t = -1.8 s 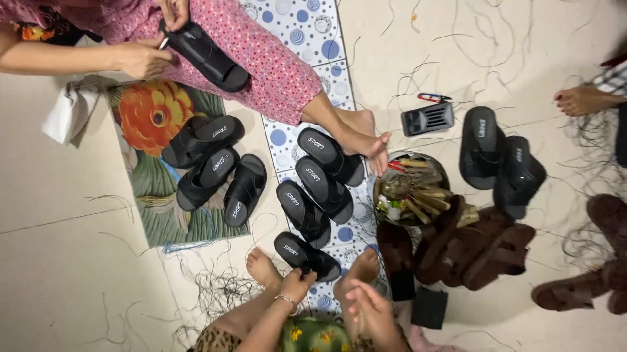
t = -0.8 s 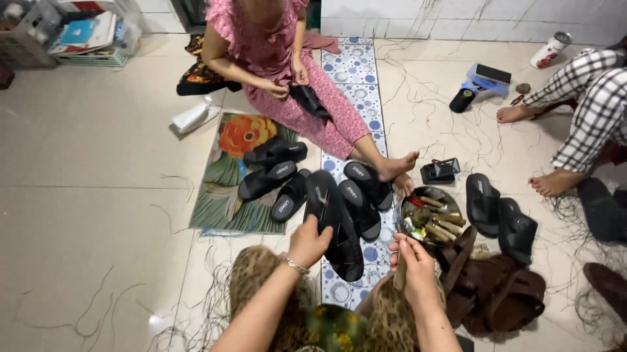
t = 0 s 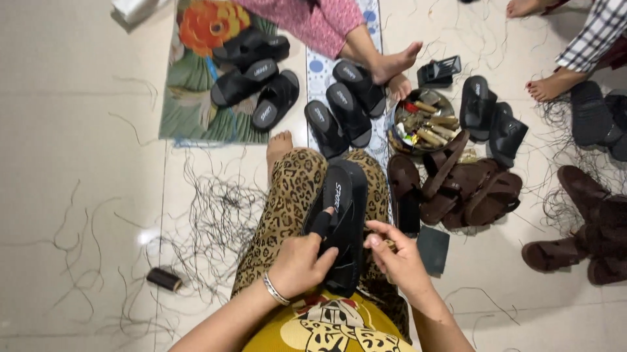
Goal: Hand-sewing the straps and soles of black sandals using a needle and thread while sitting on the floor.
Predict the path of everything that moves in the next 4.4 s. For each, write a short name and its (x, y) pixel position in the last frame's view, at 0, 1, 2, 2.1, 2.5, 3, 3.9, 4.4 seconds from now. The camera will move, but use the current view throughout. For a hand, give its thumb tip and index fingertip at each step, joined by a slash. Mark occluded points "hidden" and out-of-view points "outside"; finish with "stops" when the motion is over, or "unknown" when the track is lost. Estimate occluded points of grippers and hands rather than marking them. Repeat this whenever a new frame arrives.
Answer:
black SPORT slide sandal: (339, 225) (338, 223) (341, 222) (341, 223) (339, 222) (341, 217) (342, 208) (341, 207)
wooden-handled sewing awl: (385, 243) (369, 209) (369, 228) (368, 228) (366, 227) (371, 227) (388, 216) (385, 218)
left hand: (337, 248)/(324, 242) (195, 202)/(178, 192) (332, 229)/(333, 225) (332, 229)/(333, 225) (331, 230)/(332, 225) (336, 242)/(331, 244) (351, 241)/(350, 252) (347, 240)/(347, 251)
right hand: (374, 237)/(368, 222) (346, 206)/(368, 170) (374, 233)/(357, 219) (374, 232)/(356, 217) (371, 229)/(353, 218) (383, 239)/(356, 215) (392, 223)/(372, 213) (384, 223)/(370, 214)

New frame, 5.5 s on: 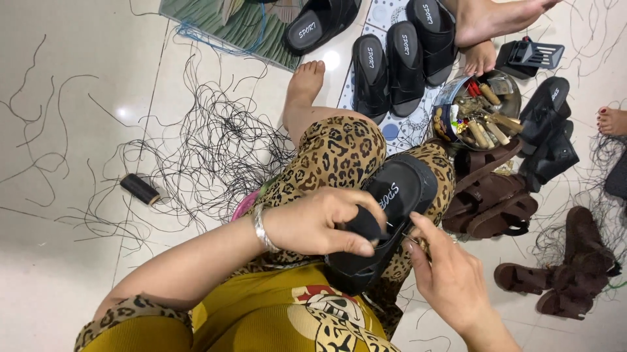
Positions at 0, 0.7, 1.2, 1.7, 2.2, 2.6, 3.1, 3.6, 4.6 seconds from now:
black SPORT slide sandal: (382, 223) (380, 226) (389, 222) (381, 219) (367, 227) (374, 229) (371, 224) (371, 224) (388, 221)
wooden-handled sewing awl: (419, 243) (480, 283) (448, 279) (428, 260) (443, 262) (454, 263) (444, 274) (473, 252) (407, 243)
left hand: (371, 247)/(363, 237) (374, 213)/(358, 217) (375, 264)/(362, 286) (383, 268)/(371, 286) (353, 257)/(332, 256) (353, 238)/(315, 234) (332, 52)/(356, 69) (239, 68)/(238, 81) (387, 250)/(368, 251)
right hand: (411, 250)/(417, 215) (473, 287)/(466, 243) (472, 254)/(461, 268) (409, 253)/(412, 267) (561, 265)/(561, 259) (444, 262)/(450, 241) (423, 263)/(414, 264) (468, 231)/(477, 223) (404, 247)/(405, 251)

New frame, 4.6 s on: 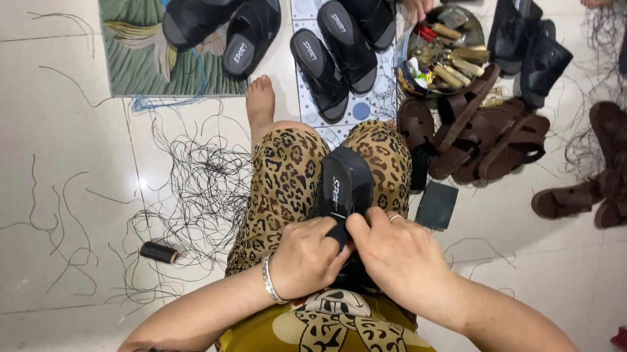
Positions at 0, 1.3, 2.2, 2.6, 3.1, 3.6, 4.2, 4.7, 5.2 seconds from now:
black SPORT slide sandal: (345, 210) (333, 217) (333, 217) (333, 217) (337, 215) (340, 218) (344, 198) (346, 200) (344, 217)
wooden-handled sewing awl: (370, 225) (390, 240) (404, 241) (373, 244) (417, 231) (382, 226) (398, 218) (383, 217) (381, 224)
black sewing thread: hidden (318, 207) (369, 227) (375, 209) hidden hidden hidden hidden hidden
left hand: (351, 239)/(333, 246) (292, 202)/(294, 193) (274, 223)/(296, 235) (240, 151)/(249, 182) (325, 226)/(306, 199) (346, 247)/(314, 255) (339, 242)/(341, 261) (340, 241)/(337, 260) (333, 221)/(339, 222)
right hand: (370, 229)/(369, 234) (378, 222)/(374, 214) (376, 243)/(370, 237) (375, 220)/(378, 232) (405, 233)/(395, 208) (389, 239)/(359, 217) (403, 235)/(372, 212) (380, 222)/(377, 214) (375, 228)/(367, 210)

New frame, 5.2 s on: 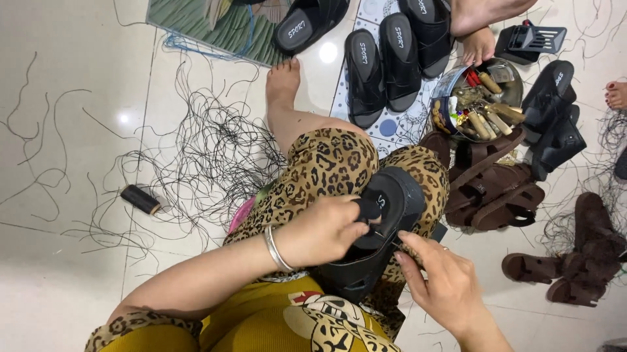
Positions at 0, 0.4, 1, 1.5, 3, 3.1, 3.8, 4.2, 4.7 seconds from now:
wooden-handled sewing awl: (411, 254) (479, 290) (443, 276) (437, 278) hidden (549, 277) (413, 271) (480, 244) (419, 253)
black sewing thread: hidden hidden hidden (406, 252) hidden hidden (420, 239) hidden hidden
left hand: (367, 237)/(372, 239) (352, 245)/(324, 237) (368, 271)/(362, 292) (348, 262)/(336, 269) (313, 199)/(314, 188) (297, 180)/(298, 169) (284, 96)/(302, 134) (288, 146)/(276, 144) (383, 255)/(350, 256)
right hand: (401, 255)/(404, 237) (475, 299)/(461, 261) (460, 248)/(450, 248) (448, 242)/(439, 237) (541, 243)/(547, 242) (579, 255)/(583, 253) (423, 242)/(408, 251) (478, 242)/(492, 212) (419, 263)/(395, 231)

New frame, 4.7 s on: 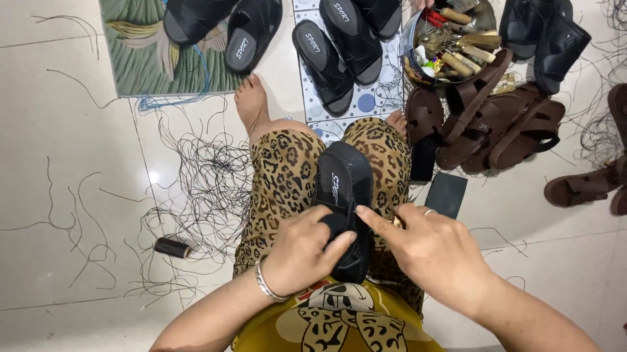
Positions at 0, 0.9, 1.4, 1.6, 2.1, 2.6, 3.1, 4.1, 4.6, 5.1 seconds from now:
wooden-handled sewing awl: (394, 221) (372, 216) (451, 235) (410, 233) (393, 225) (618, 240) (416, 237) (525, 218) (492, 227) (423, 233)
black sewing thread: hidden (331, 205) (358, 218) (371, 225) (367, 211) (390, 216) (425, 225) hidden hidden hidden
left hand: (354, 235)/(327, 246) (328, 214)/(334, 209) (296, 186)/(295, 178) (299, 197)/(295, 174) (320, 219)/(321, 198) (246, 181)/(227, 163) (262, 193)/(288, 214) (245, 186)/(234, 162) (343, 224)/(323, 224) (352, 218)/(335, 222)
right hand: (400, 230)/(362, 208) (363, 221)/(364, 194) (418, 247)/(429, 248) (382, 236)/(378, 228) (390, 215)/(383, 207) (588, 177)/(608, 169) (387, 239)/(380, 240) (511, 216)/(517, 203) (481, 226)/(484, 204) (408, 232)/(400, 206)

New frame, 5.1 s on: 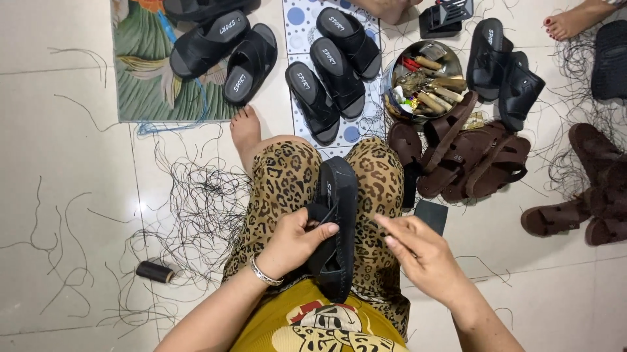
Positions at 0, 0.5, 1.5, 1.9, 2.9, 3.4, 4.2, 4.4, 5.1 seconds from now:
black SPORT slide sandal: (333, 228) (333, 224) (335, 206) (334, 207) (306, 215) (324, 223) (324, 230) (320, 222) (325, 232)
wooden-handled sewing awl: (402, 242) (369, 230) (390, 228) (374, 217) (366, 226) (445, 241) (380, 246) (384, 249) (348, 234)
black sewing thread: hidden hidden hidden hidden hidden hidden (367, 221) (365, 220) (328, 221)
left hand: (337, 229)/(321, 234) (336, 236)/(317, 243) (336, 242)/(333, 256) (333, 239)/(333, 254) (295, 225)/(298, 226) (307, 213)/(304, 220) (326, 247)/(311, 241) (347, 249)/(328, 269) (314, 240)/(321, 231)
right hand: (389, 243)/(380, 217) (375, 237)/(354, 215) (400, 250)/(363, 218) (375, 223)/(354, 212) (363, 234)/(357, 215) (435, 249)/(418, 211) (374, 227)/(361, 232) (375, 220)/(365, 224) (341, 225)/(341, 221)

